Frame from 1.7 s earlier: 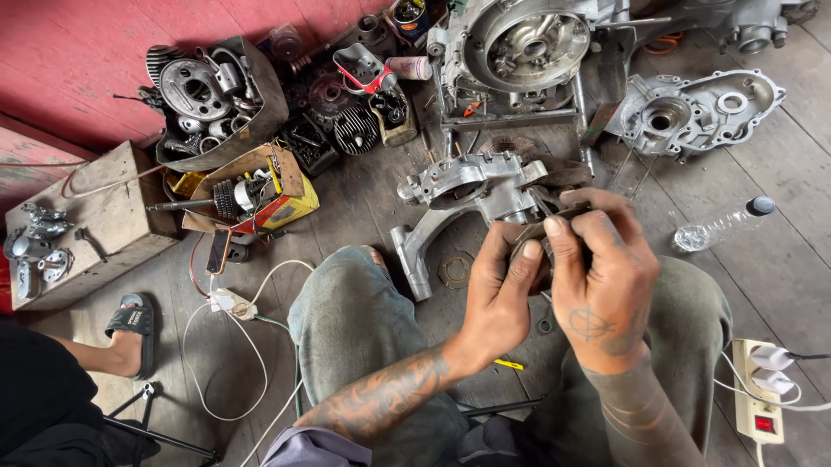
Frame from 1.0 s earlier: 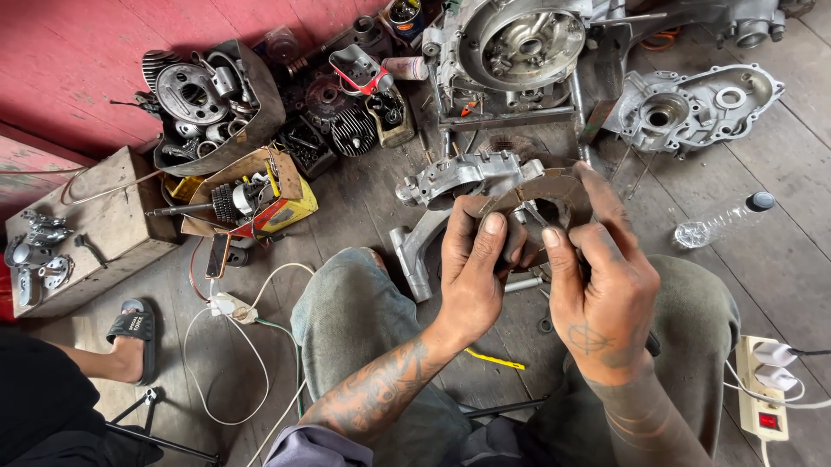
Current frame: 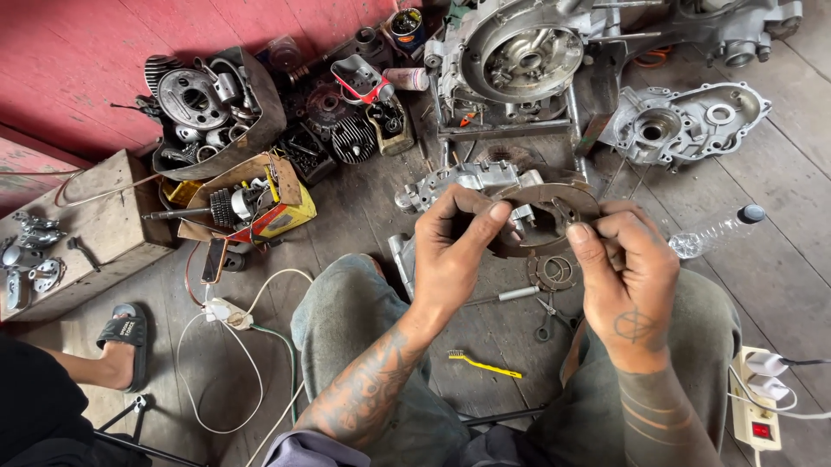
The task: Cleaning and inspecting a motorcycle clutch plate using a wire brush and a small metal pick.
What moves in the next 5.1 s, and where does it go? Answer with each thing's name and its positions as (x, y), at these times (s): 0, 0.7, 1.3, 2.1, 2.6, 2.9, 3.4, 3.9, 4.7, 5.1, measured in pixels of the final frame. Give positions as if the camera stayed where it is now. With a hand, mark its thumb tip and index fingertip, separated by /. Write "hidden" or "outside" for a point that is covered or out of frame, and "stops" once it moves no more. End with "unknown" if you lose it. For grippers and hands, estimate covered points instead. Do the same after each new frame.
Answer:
brown ring-shaped clutch plate: (543, 218) (552, 219) (533, 222) (534, 221) (532, 234) (538, 239) (532, 228) (544, 247) (522, 229) (524, 233)
metal pick with black handle: (566, 215) (613, 198) (538, 224) (539, 227) (533, 227) (547, 211) (536, 225) (551, 216) (531, 232) (530, 232)
left hand: (502, 209)/(494, 219) (519, 223)/(530, 211) (502, 215)/(519, 205) (502, 221)/(510, 224) (504, 230)/(508, 239) (515, 238)/(529, 241) (499, 219)/(510, 232) (527, 243)/(540, 250) (492, 222)/(504, 233) (498, 226)/(512, 234)
right hand: (578, 224)/(587, 252) (618, 213)/(611, 242) (554, 237)/(553, 232) (556, 239)/(552, 236) (550, 240)/(546, 238) (564, 223)/(562, 230) (539, 229)/(543, 241) (569, 227)/(569, 243) (534, 230)/(537, 243) (548, 239)/(553, 251)

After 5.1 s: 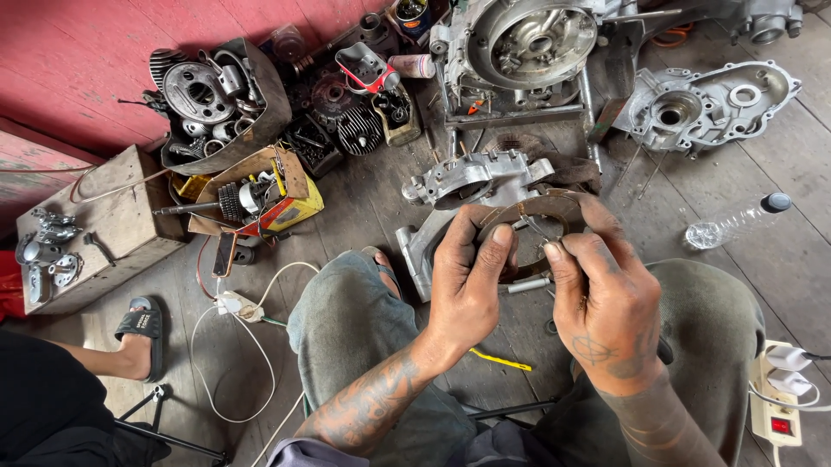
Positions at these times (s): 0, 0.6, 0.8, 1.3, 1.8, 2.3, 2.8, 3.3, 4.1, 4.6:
brown ring-shaped clutch plate: (531, 232) (510, 220) (508, 218) (534, 211) (532, 222) (535, 227) (530, 238) (524, 237) (534, 238) (518, 236)
metal pick with black handle: (538, 231) (532, 229) (534, 229) (557, 215) (543, 223) (544, 223) (539, 231) (532, 225) (569, 211) (539, 231)
left hand: (503, 225)/(518, 233) (502, 195)/(478, 220) (435, 173)/(479, 209) (467, 191)/(521, 201) (494, 205)/(514, 210) (495, 212)/(514, 229) (487, 221)/(513, 233) (484, 221)/(507, 238) (490, 219)/(513, 230) (515, 218)/(502, 215)
right hand: (556, 238)/(562, 250) (549, 235)/(551, 251) (548, 239)/(553, 254) (575, 224)/(567, 234) (561, 235)/(563, 231) (557, 231)/(565, 241) (551, 235)/(555, 248) (545, 232)/(549, 240) (581, 212)/(576, 227) (551, 235)/(556, 247)

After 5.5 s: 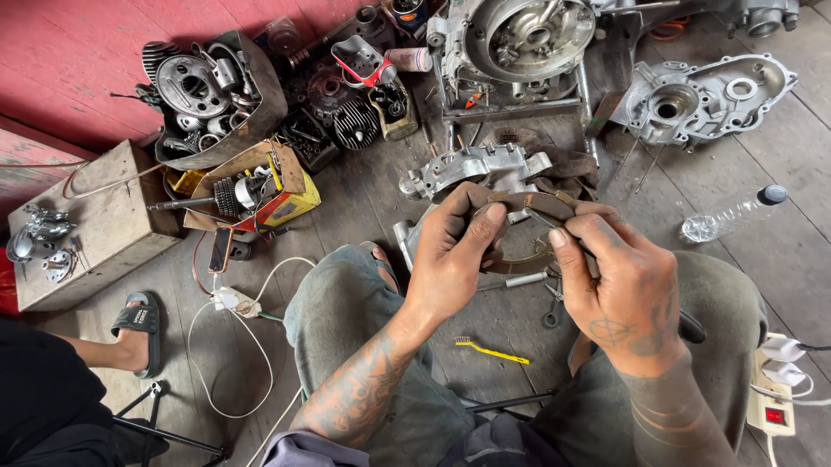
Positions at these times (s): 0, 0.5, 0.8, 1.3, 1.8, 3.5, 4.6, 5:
metal pick with black handle: (543, 222) (540, 224) (544, 218) (551, 212) (552, 222) hidden hidden (588, 211)
left hand: (497, 207)/(494, 227) (495, 212)/(487, 234) (498, 214)/(492, 232) (495, 205)/(499, 217) (504, 195)/(478, 225) (520, 222)/(528, 210) (517, 224)/(510, 222) (495, 219)/(492, 237)

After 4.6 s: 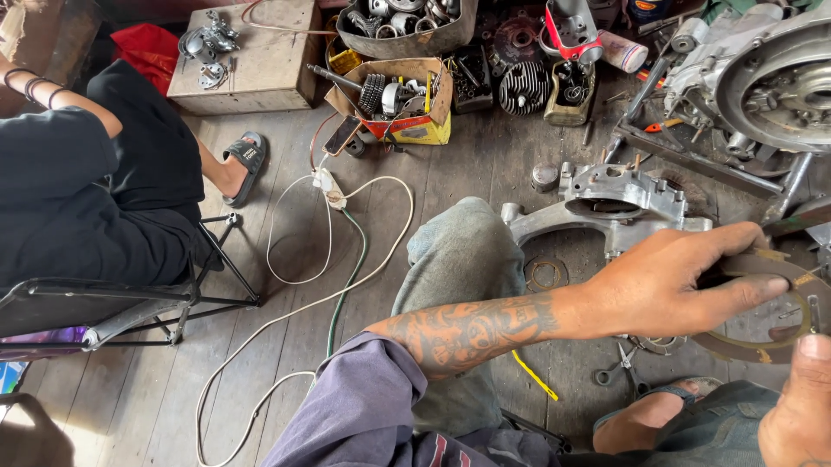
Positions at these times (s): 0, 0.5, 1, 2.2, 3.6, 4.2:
brown ring-shaped clutch plate: (763, 309) (756, 306) (763, 309) (763, 297) (759, 314) (806, 287)
metal pick with black handle: hidden (800, 314) (819, 325) (776, 308) (819, 299) (811, 310)
left hand: (776, 288)/(742, 278) (783, 272)/(724, 283) (771, 279)/(791, 269) (760, 259)/(747, 266) (759, 293)/(744, 294) (745, 252)/(734, 253)

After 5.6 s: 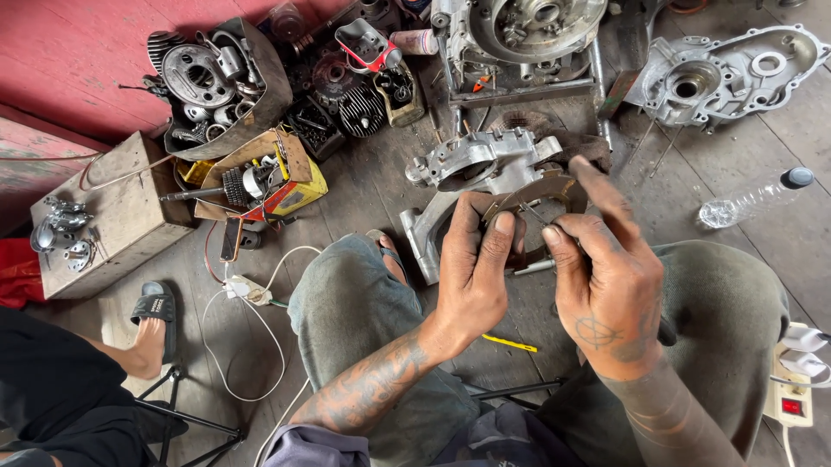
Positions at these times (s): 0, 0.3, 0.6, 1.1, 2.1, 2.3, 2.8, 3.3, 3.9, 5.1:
brown ring-shaped clutch plate: (535, 221) (532, 224) (538, 227) (546, 233) (547, 216) (549, 218) (523, 186) (544, 230) (487, 185) (515, 247)
metal pick with black handle: (538, 218) (535, 219) (535, 216) (544, 202) (533, 209) (530, 211) (551, 205) (544, 275) (566, 212) (640, 298)
left hand: (505, 218)/(509, 226) (499, 216)/(501, 233) (502, 215)/(504, 230) (527, 224)/(526, 230) (482, 187)/(493, 221) (491, 198)/(501, 230) (451, 167)/(482, 186) (480, 180)/(554, 197) (448, 178)/(456, 139) (448, 214)/(519, 210)
right hand: (558, 228)/(556, 230) (554, 228)/(553, 223) (553, 225)/(552, 222) (562, 214)/(563, 214) (551, 219)/(549, 210) (550, 221)/(551, 215) (567, 218)/(568, 216) (571, 270)/(570, 254) (572, 223)/(575, 226) (500, 306)/(508, 311)

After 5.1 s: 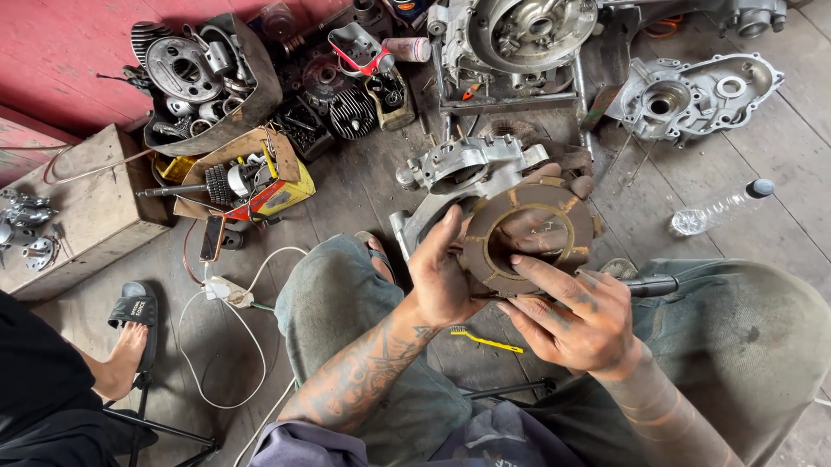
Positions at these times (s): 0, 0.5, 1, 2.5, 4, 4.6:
brown ring-shaped clutch plate: (526, 239) (523, 213) (551, 213) (554, 224) (566, 222) (563, 228)
metal pick with black handle: (645, 285) (592, 246) (566, 219) (553, 220) stops
left hand: (461, 207)/(529, 205) (510, 203)/(515, 182) (524, 204)/(531, 198) (532, 217)/(528, 224) (534, 214)/(533, 217) (537, 222)/(533, 229)
right hand: (513, 295)/(518, 301) (598, 250)/(598, 244) (578, 229)/(575, 217) (570, 232)/(562, 225) stops

